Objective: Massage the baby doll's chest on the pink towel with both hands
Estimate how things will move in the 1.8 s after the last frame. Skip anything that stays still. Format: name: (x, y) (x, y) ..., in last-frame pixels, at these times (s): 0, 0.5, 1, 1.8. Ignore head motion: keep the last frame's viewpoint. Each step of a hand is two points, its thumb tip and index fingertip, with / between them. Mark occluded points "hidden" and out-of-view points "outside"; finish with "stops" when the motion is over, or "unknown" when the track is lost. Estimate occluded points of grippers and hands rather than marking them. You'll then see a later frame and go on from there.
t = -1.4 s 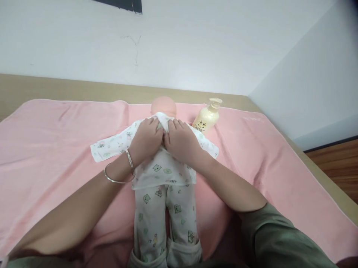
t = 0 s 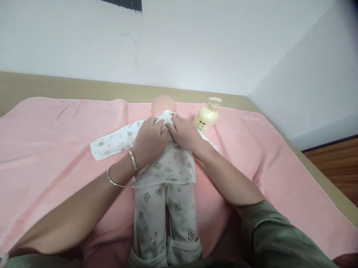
left hand: (164, 128)/(165, 133) (162, 128)/(163, 132) (157, 121)/(157, 127) (158, 126)/(160, 131)

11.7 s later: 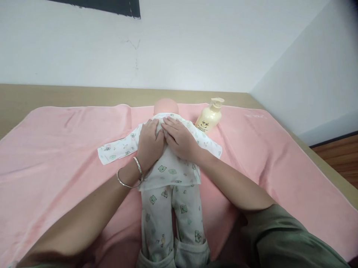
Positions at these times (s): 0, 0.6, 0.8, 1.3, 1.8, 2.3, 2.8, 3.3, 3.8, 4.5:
left hand: (160, 130)/(164, 126) (158, 130)/(161, 123) (159, 131)/(160, 123) (166, 133)/(168, 131) (165, 132)/(165, 129) (161, 127)/(163, 132) (166, 133)/(168, 135) (166, 133)/(167, 133) (160, 129)/(162, 134) (161, 127)/(163, 132)
right hand: (167, 133)/(159, 123) (168, 130)/(168, 118) (165, 140)/(167, 125) (173, 125)/(175, 114) (174, 127)/(171, 125) (168, 137)/(169, 124) (172, 129)/(172, 126) (173, 128)/(171, 127) (167, 136)/(168, 123) (165, 140)/(168, 125)

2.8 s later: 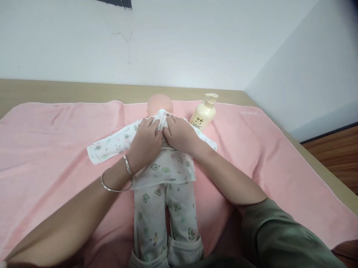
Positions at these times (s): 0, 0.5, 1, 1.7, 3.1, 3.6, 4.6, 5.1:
left hand: (159, 130)/(162, 132) (159, 131)/(161, 131) (153, 126)/(156, 132) (154, 124)/(156, 129) (165, 136)/(162, 124) (152, 124)/(155, 129) (158, 129)/(155, 119) (156, 126)/(158, 128)
right hand: (166, 126)/(166, 123) (167, 125)/(166, 125) (161, 133)/(161, 120) (158, 137)/(161, 122) (167, 121)/(167, 117) (159, 134)/(159, 121) (164, 123)/(167, 113) (160, 133)/(162, 119)

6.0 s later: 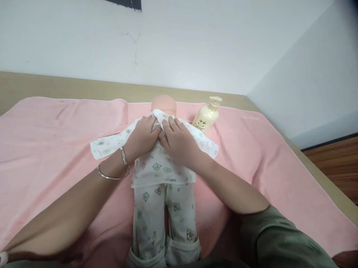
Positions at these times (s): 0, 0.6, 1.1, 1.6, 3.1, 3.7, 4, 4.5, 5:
left hand: (157, 126)/(157, 131) (163, 130)/(168, 129) (158, 124)/(159, 128) (155, 124)/(160, 128) (155, 126)/(159, 123) (155, 126)/(160, 124) (155, 124)/(159, 127) (169, 105)/(175, 99) (198, 96)/(210, 91)
right hand: (161, 135)/(163, 121) (169, 123)/(172, 114) (165, 133)/(165, 121) (163, 138)/(162, 123) (167, 133)/(159, 117) (160, 137)/(157, 123) (162, 144)/(157, 131) (210, 97)/(194, 85) (206, 90)/(197, 85)

